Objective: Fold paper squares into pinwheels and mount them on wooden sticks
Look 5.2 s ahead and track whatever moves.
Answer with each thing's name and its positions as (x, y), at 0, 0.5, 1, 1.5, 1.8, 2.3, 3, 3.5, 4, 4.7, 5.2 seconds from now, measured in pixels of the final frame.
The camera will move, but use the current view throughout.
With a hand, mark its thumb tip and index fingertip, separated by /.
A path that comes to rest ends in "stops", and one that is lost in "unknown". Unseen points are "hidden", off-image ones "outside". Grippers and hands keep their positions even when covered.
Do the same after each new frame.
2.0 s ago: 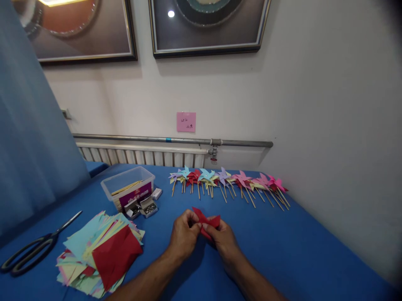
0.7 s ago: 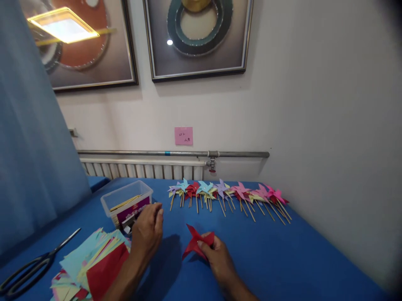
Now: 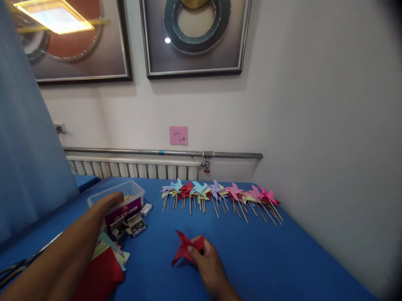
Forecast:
red paper pinwheel: (187, 248) (189, 246) (188, 239) (188, 240) (189, 240) (190, 238) stops
thin wooden stick: hidden (138, 183) (173, 231) (174, 245) (176, 246) (176, 246) (177, 248) (178, 247) (178, 248) stops
right hand: (189, 246)/(189, 246) (189, 242)/(191, 242) (193, 235)/(196, 236) stops

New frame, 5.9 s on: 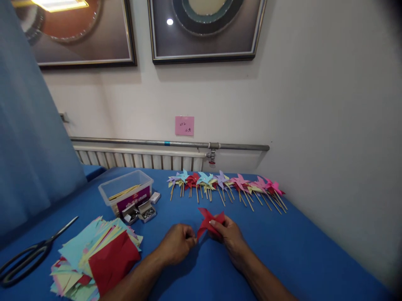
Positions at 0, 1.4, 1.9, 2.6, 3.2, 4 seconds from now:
red paper pinwheel: (210, 222) (183, 198) (204, 187) (254, 182) stops
thin wooden stick: (196, 239) (189, 224) (210, 209) (260, 200) stops
left hand: (195, 240)/(194, 244) (196, 219)/(189, 225) (198, 223)/(192, 228) (200, 228)/(194, 232) (198, 229)/(191, 232) (186, 231)/(188, 236)
right hand: (210, 218)/(212, 219) (195, 240)/(196, 246) (215, 220)/(214, 226) (263, 204)/(263, 207) (183, 246)/(184, 254) (191, 227)/(196, 241)

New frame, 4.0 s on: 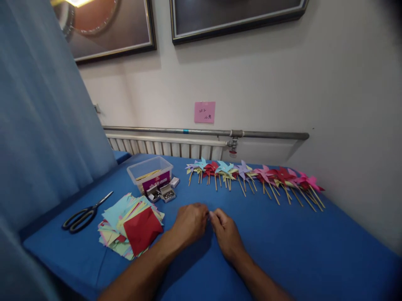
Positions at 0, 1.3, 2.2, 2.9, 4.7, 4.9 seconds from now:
red paper square with slits: (143, 229) (143, 229) (143, 230) (141, 229) (215, 203) (214, 202)
left hand: (204, 213)/(206, 218) (135, 223)/(134, 217) (130, 214)/(134, 210) (131, 217)/(134, 216) (208, 191)/(204, 196) (208, 192)/(204, 197)
right hand: (210, 210)/(213, 223) (207, 210)/(213, 223) (207, 210)/(213, 223) (207, 210)/(212, 223) (230, 197)/(224, 200) (227, 199)/(220, 201)

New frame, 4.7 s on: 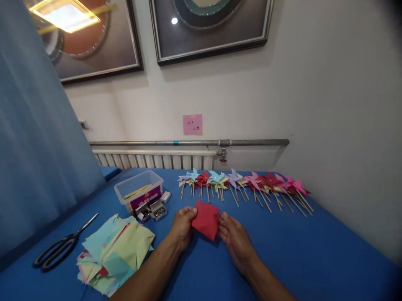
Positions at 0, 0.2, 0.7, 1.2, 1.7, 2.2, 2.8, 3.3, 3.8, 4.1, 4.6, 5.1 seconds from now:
red paper square with slits: (205, 220) (205, 219) (212, 226) (213, 229) (216, 229) (218, 226) (212, 228) (214, 232) (212, 231) (211, 230) (212, 231) (214, 237)
left hand: (198, 206)/(195, 212) (199, 208)/(195, 213) (208, 216)/(203, 218) (201, 216)/(201, 218) (203, 226)/(212, 228) (206, 225)/(210, 226) (210, 223)/(204, 225) (213, 228)/(206, 229) (209, 226)/(204, 226) (209, 225)/(203, 225) (209, 226)/(204, 225) (213, 230)/(205, 229)
right hand: (221, 211)/(216, 215) (217, 214)/(211, 217) (214, 217)/(211, 218) (214, 218)/(210, 221) (215, 217)/(212, 221) (213, 220)/(214, 217) (209, 223)/(208, 220) (213, 220)/(219, 221) (213, 220)/(218, 218) (214, 219)/(217, 217) (215, 219)/(217, 218) (214, 217)/(217, 220)

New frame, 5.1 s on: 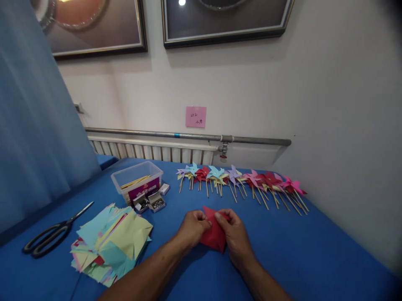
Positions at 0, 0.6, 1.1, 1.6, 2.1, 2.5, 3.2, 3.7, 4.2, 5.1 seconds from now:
red paper square with slits: (214, 230) (210, 229) (209, 229) (209, 231) (210, 229) (210, 227) (211, 227) (211, 227) (212, 228) (206, 219)
left hand: (213, 223)/(205, 222) (209, 222)/(205, 220) (207, 222)/(204, 221) (207, 223)/(204, 222) (209, 223)/(205, 221) (211, 220)/(205, 220) (212, 216)/(206, 220) (214, 220)/(205, 221) (215, 219)/(206, 221) (204, 213)/(199, 214)
right hand: (216, 210)/(218, 214) (215, 212)/(212, 216) (215, 214)/(212, 214) (214, 217)/(211, 219) (212, 216)/(213, 225) (211, 215)/(211, 218) (213, 214)/(214, 216) (214, 214)/(214, 214) (213, 216)/(214, 213) (218, 213)/(216, 199)

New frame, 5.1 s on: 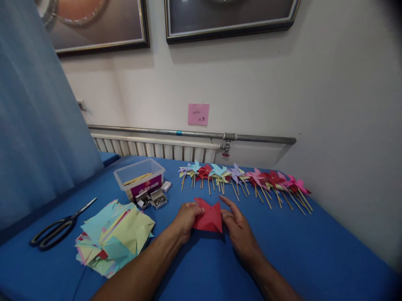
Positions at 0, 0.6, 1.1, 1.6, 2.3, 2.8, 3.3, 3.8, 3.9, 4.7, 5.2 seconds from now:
red paper square with slits: (208, 217) (207, 218) (206, 219) (209, 220) (211, 220) (209, 221) (209, 218) (202, 209) (203, 209) (206, 211) (209, 211)
right hand: (221, 210)/(218, 197) (218, 219)/(212, 218) (215, 215)/(213, 220) (214, 213)/(217, 219) (213, 214)/(216, 207) (213, 217)/(214, 205) (216, 212)/(217, 197) (210, 221)/(207, 211) (210, 221)/(208, 213) (211, 218)/(209, 220) (215, 214)/(214, 220)

